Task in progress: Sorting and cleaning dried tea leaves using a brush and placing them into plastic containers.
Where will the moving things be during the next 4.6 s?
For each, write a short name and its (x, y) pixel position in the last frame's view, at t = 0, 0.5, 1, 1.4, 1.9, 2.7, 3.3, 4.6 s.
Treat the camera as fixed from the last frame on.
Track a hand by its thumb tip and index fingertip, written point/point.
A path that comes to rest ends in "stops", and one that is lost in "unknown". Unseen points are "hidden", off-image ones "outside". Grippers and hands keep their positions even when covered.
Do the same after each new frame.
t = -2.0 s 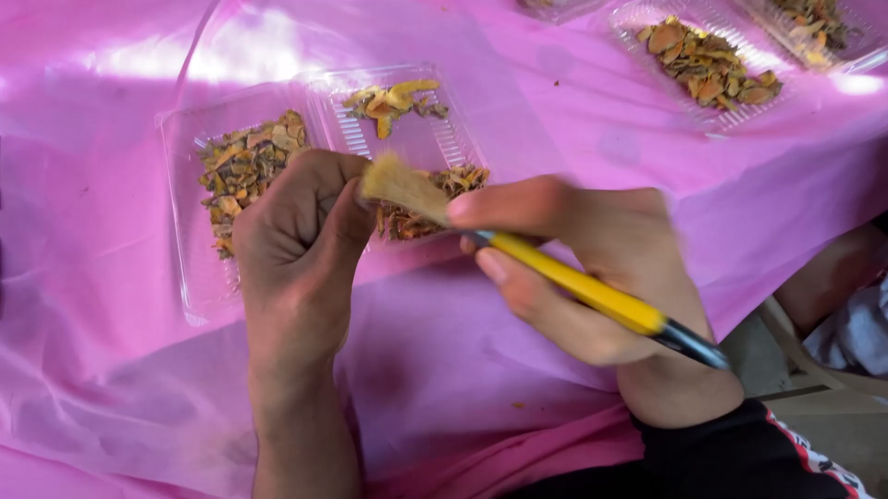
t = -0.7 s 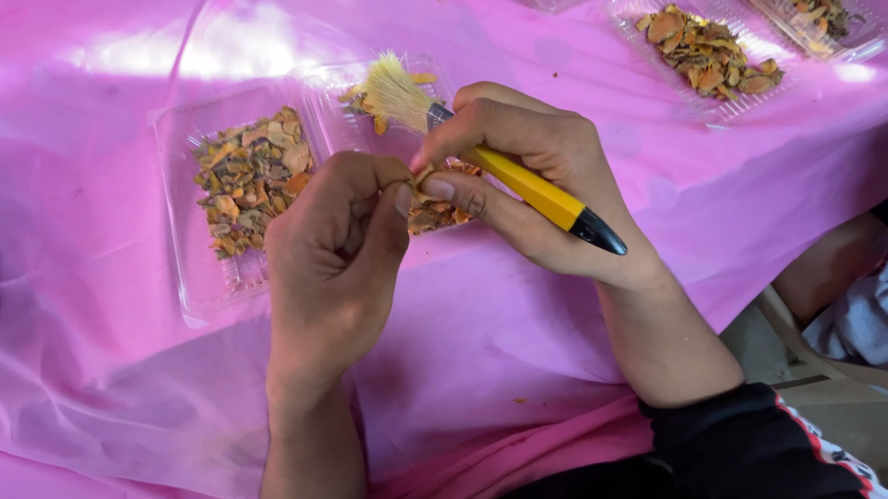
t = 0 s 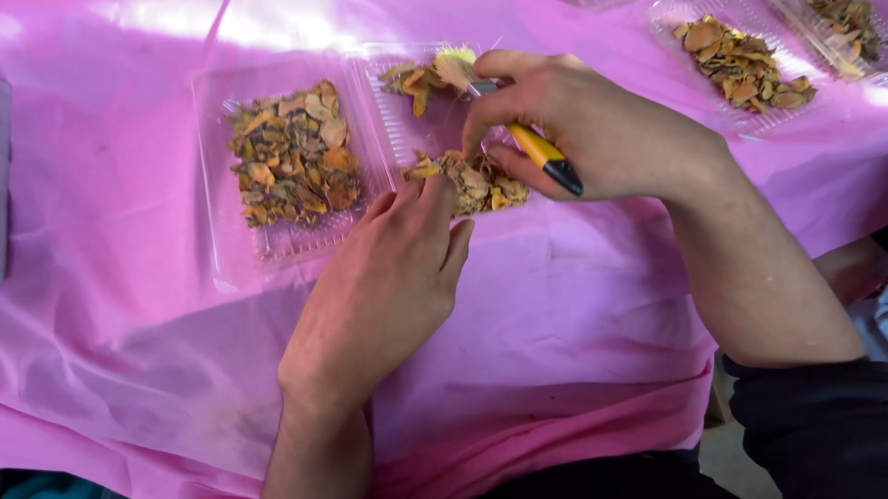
yellow-handled paintbrush: (513, 128) (507, 153) (510, 155) (509, 156) (559, 132) (569, 161) (613, 226) (621, 199)
dried leaf piece: hidden hidden hidden hidden (473, 148) (443, 161) (441, 154) (447, 167)
left hand: (466, 229)/(443, 237) (465, 232)/(441, 242) (463, 230)/(441, 245) (463, 229)/(443, 244) (439, 183)/(436, 188) (427, 182)/(413, 205) (422, 170)/(421, 201) (434, 170)/(432, 189)
right hand: (490, 147)/(469, 158) (469, 188)/(485, 189) (476, 187)/(487, 186) (464, 200)/(477, 185) (490, 150)/(493, 147) (537, 152)/(536, 86) (580, 206)/(571, 173) (559, 189)/(551, 164)

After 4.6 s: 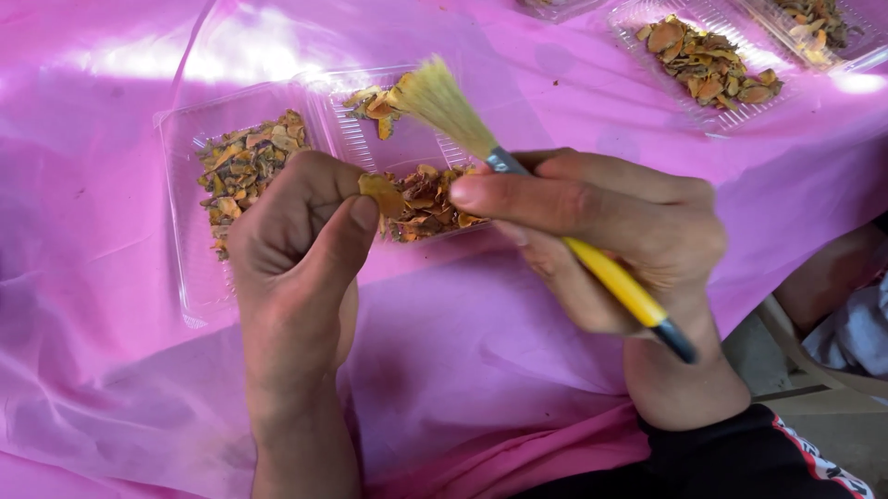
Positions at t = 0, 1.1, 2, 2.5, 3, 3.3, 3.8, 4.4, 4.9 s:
yellow-handled paintbrush: (547, 216) (497, 199) (529, 282) (536, 275) (536, 150) (457, 113) (423, 156) (447, 146) (469, 171)
dried leaf piece: (380, 194) (426, 205) (372, 168) (379, 172) (402, 171) hidden hidden hidden hidden
left hand: (364, 199)/(370, 215) (411, 226)/(401, 254) (365, 177)/(379, 168) (373, 198)/(377, 207) (393, 187)/(408, 181) (382, 199)/(391, 192) (342, 252)/(371, 229) (368, 212)/(366, 227) (405, 226)/(398, 241)
right hand: (488, 210)/(474, 186) (453, 193)/(445, 165) (485, 257)/(470, 235) (498, 253)/(473, 229) (486, 167)/(458, 154) (384, 133)/(406, 140) (381, 191)/(371, 189) (388, 196)/(400, 193) (415, 209)/(418, 203)

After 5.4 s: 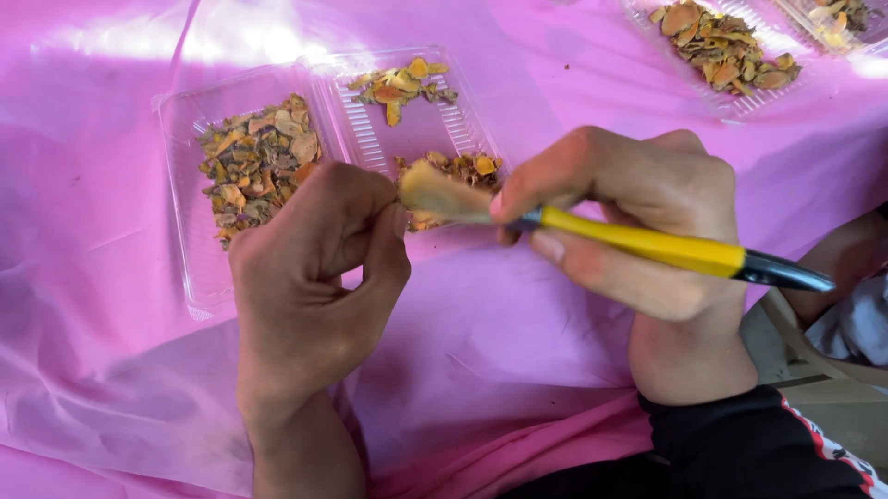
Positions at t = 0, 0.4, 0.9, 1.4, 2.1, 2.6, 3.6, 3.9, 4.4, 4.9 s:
yellow-handled paintbrush: (590, 230) (638, 214) (514, 200) (514, 190) (597, 229) (613, 248) (659, 259) (611, 276) (501, 174) (417, 52)
small dried leaf piece: (402, 202) (420, 201) (444, 199) (435, 195) (414, 190) hidden hidden hidden hidden hidden
left hand: (392, 219)/(388, 239) (403, 219)/(401, 238) (419, 211)/(420, 235) (424, 206)/(440, 203) (382, 196)/(403, 200) (382, 192)/(403, 195) (391, 183)/(391, 211) (371, 177)/(376, 209) (404, 179)/(407, 192) (328, 173)/(332, 156)
right hand: (548, 237)/(517, 203) (590, 241)/(555, 194) (442, 227)/(448, 177) (455, 188)/(448, 187) (541, 231)/(533, 214) (538, 228)/(532, 203) (578, 239)/(562, 191) (543, 255)/(530, 215) (440, 189)/(431, 173) (378, 86)/(388, 92)

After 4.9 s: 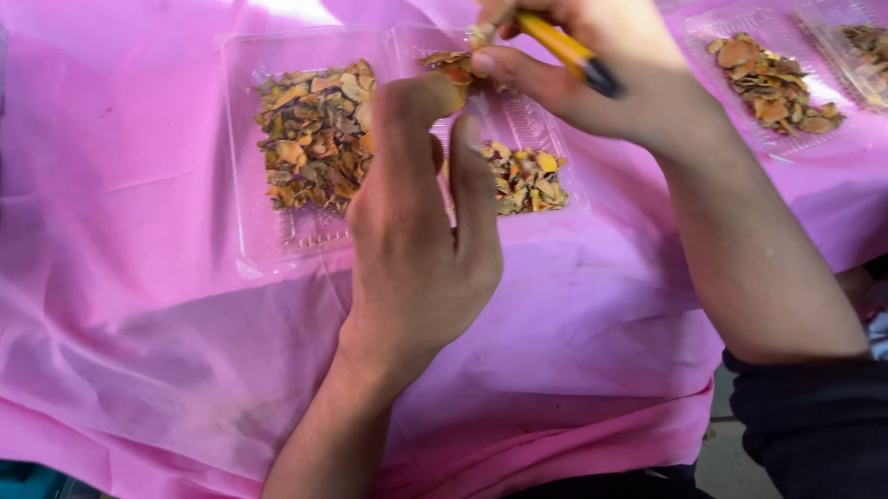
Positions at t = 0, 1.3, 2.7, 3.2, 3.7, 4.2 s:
yellow-handled paintbrush: (534, 25) (611, 150) (666, 256) (695, 237) (611, 186) (646, 184)
round yellow dried leaf piece: hidden (552, 175) (492, 141) (506, 137) (571, 164) (573, 175)
left hand: (464, 128)/(464, 112) (530, 183)/(524, 196) (472, 161)/(476, 182) (457, 154)/(461, 181) (525, 154)/(512, 189) (526, 197)/(525, 221)
right hand: (484, 54)/(490, 62) (559, 158)/(542, 172) (629, 244)/(628, 198) (650, 210)/(630, 180) (541, 183)/(560, 142) (565, 166)/(565, 166)

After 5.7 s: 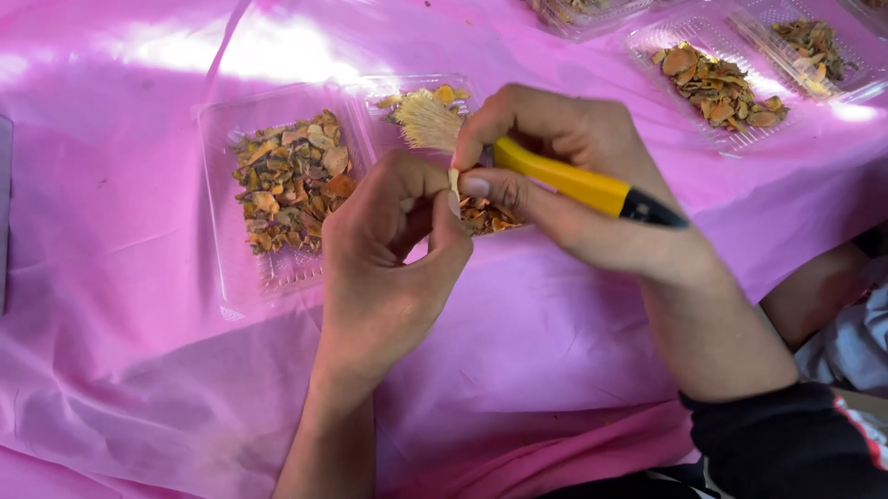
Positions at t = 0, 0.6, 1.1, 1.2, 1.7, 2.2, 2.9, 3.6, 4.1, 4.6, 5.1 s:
yellow-handled paintbrush: (527, 164) (537, 94) (555, 170) (564, 167) (550, 181) (547, 188) (533, 187) (512, 192) (550, 179) (537, 226) (581, 262)
round yellow dried leaf piece: (454, 182) (463, 86) stops
round brown dried leaf piece: hidden hidden hidden hidden hidden (517, 203) (482, 201) (462, 211) (399, 188) (404, 174) (403, 173)
left hand: (454, 206)/(447, 222) (476, 246)/(455, 230) (476, 244)/(451, 235) (475, 246)/(450, 236) (471, 247)/(446, 244) (463, 249)/(445, 253) (482, 215)/(472, 240) (444, 240)/(441, 252) (373, 211)/(372, 237) (385, 186)/(383, 216) (385, 184)/(386, 209)
right hand: (460, 180)/(464, 169) (496, 97)/(470, 111) (512, 212)/(520, 200) (519, 204)/(529, 197) (519, 219)/(510, 210) (514, 211)/(518, 210) (489, 193)/(491, 205) (467, 209)/(479, 208) (562, 152)/(513, 135) (560, 254)/(535, 188) (584, 267)/(542, 236)

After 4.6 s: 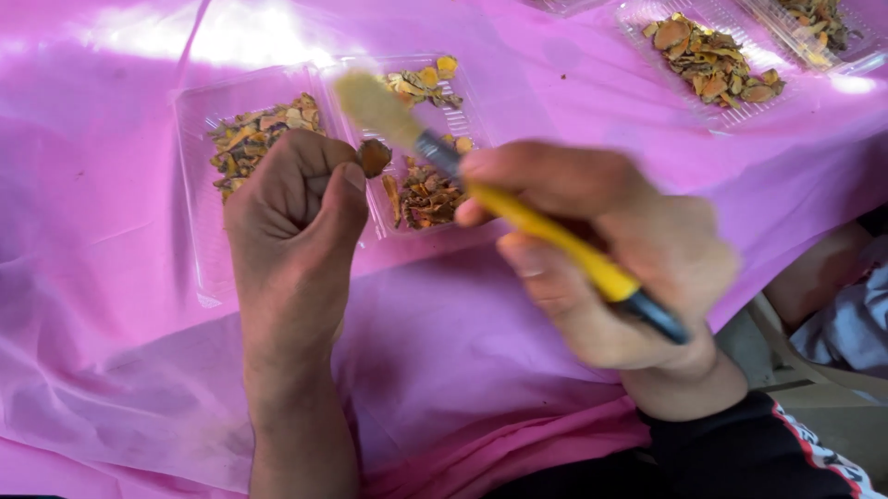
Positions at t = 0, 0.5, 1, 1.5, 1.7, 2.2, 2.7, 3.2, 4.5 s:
yellow-handled paintbrush: (499, 205) (547, 242) (532, 236) (534, 237) (557, 246) (509, 145) (527, 157) (585, 157) (623, 230)
round brown dried leaf piece: (373, 157) (373, 155) (384, 157) (379, 158) (381, 157) (458, 183) (466, 181) (442, 174) (414, 169)
left hand: (355, 169)/(353, 200) (355, 167)/(356, 193) (364, 172)/(371, 193) (361, 170)/(369, 188) (363, 166)/(366, 192) (435, 201)/(430, 226) (443, 192)/(441, 209) (424, 197)/(412, 221) (393, 193)/(385, 215)
right hand: (523, 233)/(498, 166) (549, 247)/(509, 216) (537, 229)/(494, 211) (563, 245)/(533, 207) (564, 248)/(525, 226) (482, 181)/(468, 150) (478, 191)/(491, 180) (558, 177)/(546, 179) (617, 243)/(566, 185)

